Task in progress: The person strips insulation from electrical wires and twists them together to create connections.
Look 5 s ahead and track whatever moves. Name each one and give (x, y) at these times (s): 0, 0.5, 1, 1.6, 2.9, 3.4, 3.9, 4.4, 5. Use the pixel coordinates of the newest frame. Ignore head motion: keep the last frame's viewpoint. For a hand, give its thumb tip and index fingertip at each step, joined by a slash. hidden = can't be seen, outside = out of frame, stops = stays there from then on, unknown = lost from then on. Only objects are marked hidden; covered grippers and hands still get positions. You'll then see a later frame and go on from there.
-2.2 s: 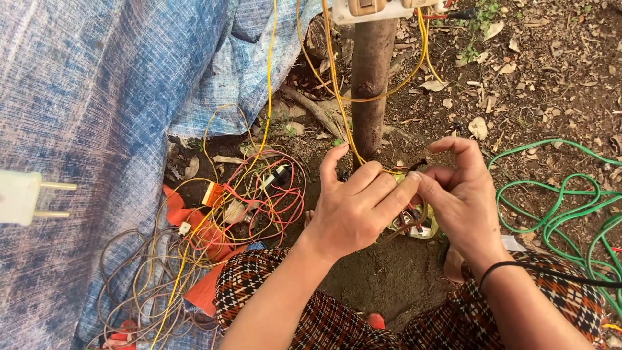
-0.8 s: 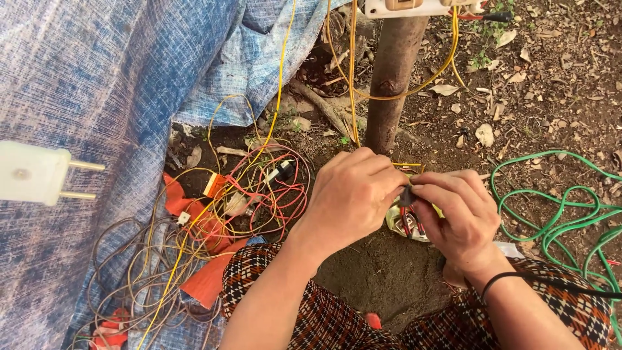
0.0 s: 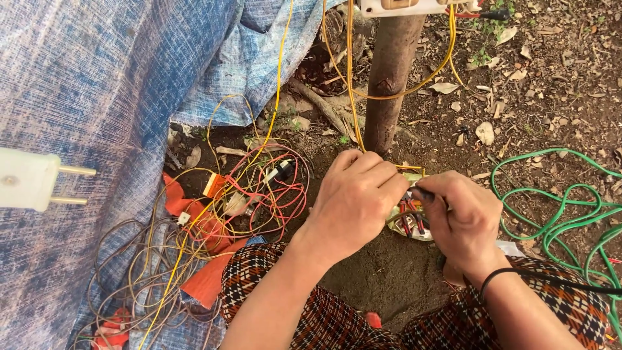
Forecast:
black insulating wrap strip: (420, 193) (415, 189) (425, 173) (408, 186) (401, 194) (415, 177) (406, 185) (399, 190) (399, 191)
left hand: (402, 182)/(402, 188) (401, 184)/(400, 187) (418, 188)/(427, 185) (397, 177)/(395, 176) (388, 186)/(393, 192) (403, 182)/(407, 180) (392, 176)/(404, 171) (387, 191)/(394, 191) (392, 187)/(390, 194)
right hand: (426, 184)/(419, 187) (417, 184)/(414, 189) (425, 181)/(421, 190) (418, 198)/(428, 177) (409, 186)/(404, 189) (421, 183)/(423, 175) (427, 176)/(419, 147) (412, 192)/(411, 192) (406, 199)/(407, 188)

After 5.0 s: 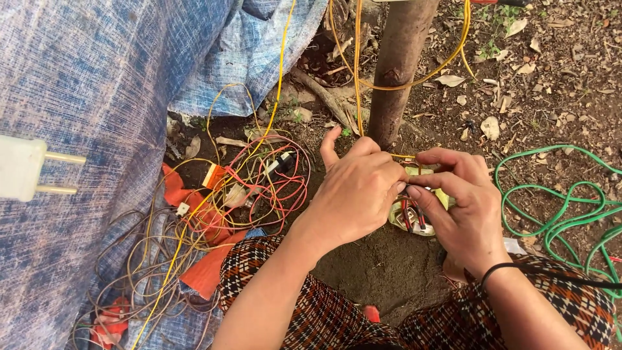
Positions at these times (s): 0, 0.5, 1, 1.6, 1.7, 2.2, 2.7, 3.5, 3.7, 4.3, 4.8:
yellow twin electrical wire: (361, 117) (368, 125) (373, 125) (369, 126) (369, 126) (366, 127) (369, 127) (372, 128) stops
left hand: (399, 182)/(397, 189) (389, 189)/(392, 180) (403, 195)/(404, 193) (379, 188)/(392, 180) (382, 192)/(393, 185) (390, 188)/(390, 179) (394, 190)/(394, 185) (392, 184)/(391, 178) (373, 167)/(374, 164) (403, 193)/(408, 186) (400, 188)/(396, 184)

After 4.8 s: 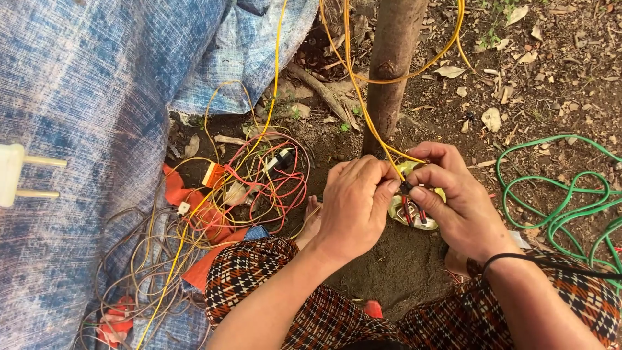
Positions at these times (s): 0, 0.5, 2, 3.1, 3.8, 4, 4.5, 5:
yellow twin electrical wire: (370, 124) (375, 124) (367, 123) (383, 128) (381, 128) (382, 128) (384, 128) (398, 127)
black insulating wrap strip: (405, 188) (410, 184) (401, 185) (415, 191) (413, 192) (412, 193) (410, 192) (426, 189)
left hand: (395, 185)/(391, 181) (397, 189)/(398, 185) (389, 186)/(396, 181) (404, 192)/(406, 182) (403, 190)/(402, 185) (402, 189)/(399, 187) (390, 176)/(392, 171) (412, 194)/(416, 179)
right hand: (411, 193)/(408, 190) (418, 191)/(413, 186) (403, 197)/(408, 192) (418, 199)/(416, 192) (416, 202)/(414, 195) (414, 202)/(413, 197) (413, 200)/(412, 193) (434, 196)/(431, 191)

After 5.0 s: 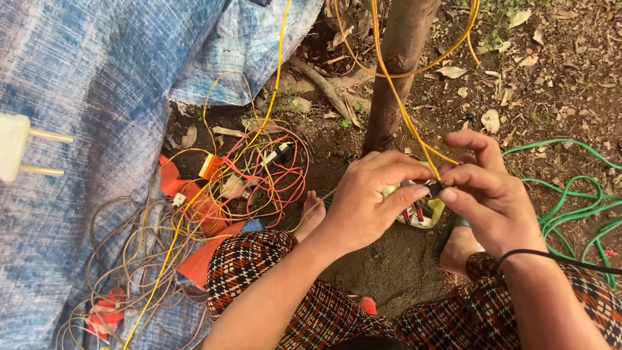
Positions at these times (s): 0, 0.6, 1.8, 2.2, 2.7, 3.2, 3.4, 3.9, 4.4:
yellow twin electrical wire: (409, 124) (404, 126) (408, 124) (404, 124) (397, 124) (398, 123) (396, 123) (393, 116) (386, 118)
black insulating wrap strip: (435, 189) (429, 190) (434, 189) (430, 191) (421, 189) (419, 183) (420, 185) (424, 189) (428, 183)
left hand: (423, 193)/(427, 177) (418, 189)/(420, 180) (412, 183)/(430, 178) (416, 199)/(423, 191) (406, 195)/(416, 190) (408, 193)/(415, 189) (426, 201)/(437, 200) (415, 183)/(426, 170) (416, 178)/(422, 172)
right hand: (442, 196)/(439, 191) (434, 198)/(433, 193) (440, 198)/(438, 191) (437, 201)/(434, 193) (429, 201)/(430, 193) (427, 175)/(424, 187) (427, 181)/(421, 185) (427, 200)/(428, 188) (431, 191)/(434, 184)

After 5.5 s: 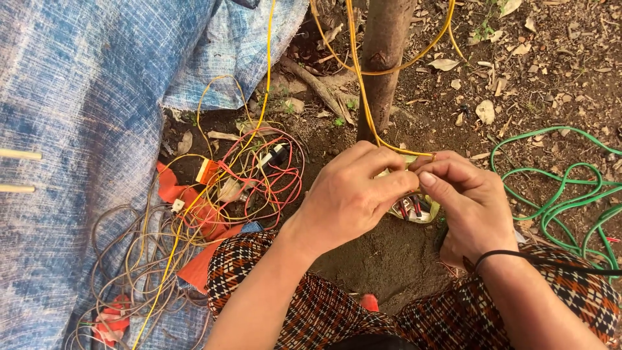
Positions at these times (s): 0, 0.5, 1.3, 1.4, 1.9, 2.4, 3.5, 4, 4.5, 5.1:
yellow twin electrical wire: (369, 117) (367, 116) (367, 116) (368, 116) (376, 115) (363, 112) (311, 105) (325, 72) stops
black insulating wrap strip: hidden (407, 177) (410, 175) (410, 174) (411, 173) (403, 164) (339, 179) (334, 148) stops
left hand: (405, 187)/(414, 181) (398, 172)/(400, 159) (394, 177)/(392, 175) (392, 176)/(392, 176) (383, 162)/(376, 153) (408, 175)/(411, 171) (317, 214)/(292, 147) (318, 210)/(324, 167) (279, 158)/(276, 156) (329, 176)/(322, 171)
right hand: (424, 181)/(415, 182) (422, 184)/(417, 177) (415, 186)/(412, 180) (415, 186)/(412, 180) (425, 181)/(421, 173) (423, 181)/(414, 163) (507, 185)/(503, 172) (478, 204)/(475, 188) (459, 205)/(458, 188) (457, 192)/(454, 177)

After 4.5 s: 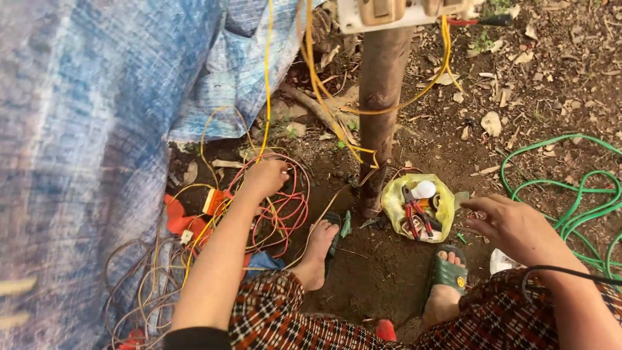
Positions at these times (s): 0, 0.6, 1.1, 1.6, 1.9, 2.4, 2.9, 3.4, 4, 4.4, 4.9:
crumpled black plastic scrap: (354, 185) hidden hidden (398, 218) (415, 243) (402, 278) (401, 250) (401, 250) (401, 250) (401, 250) hidden
left hand: (284, 177)/(282, 175) (337, 188)/(329, 184) (310, 167)/(302, 167) (396, 240)/(394, 231) (394, 266)/(397, 249) (276, 173)/(279, 168) (287, 179)/(288, 174) (281, 172)/(276, 177) (279, 175)/(278, 173) (284, 167)/(280, 162) (329, 197)/(336, 180)
right hand: (468, 224)/(467, 206) (466, 210)/(463, 194) (478, 206)/(477, 189) (424, 241)/(411, 226) (420, 263)/(417, 263) (419, 315)/(426, 294) (406, 288)/(405, 285) (398, 286)/(398, 284) (399, 280)/(401, 278) (401, 279)/(401, 274) (392, 264)/(393, 260)

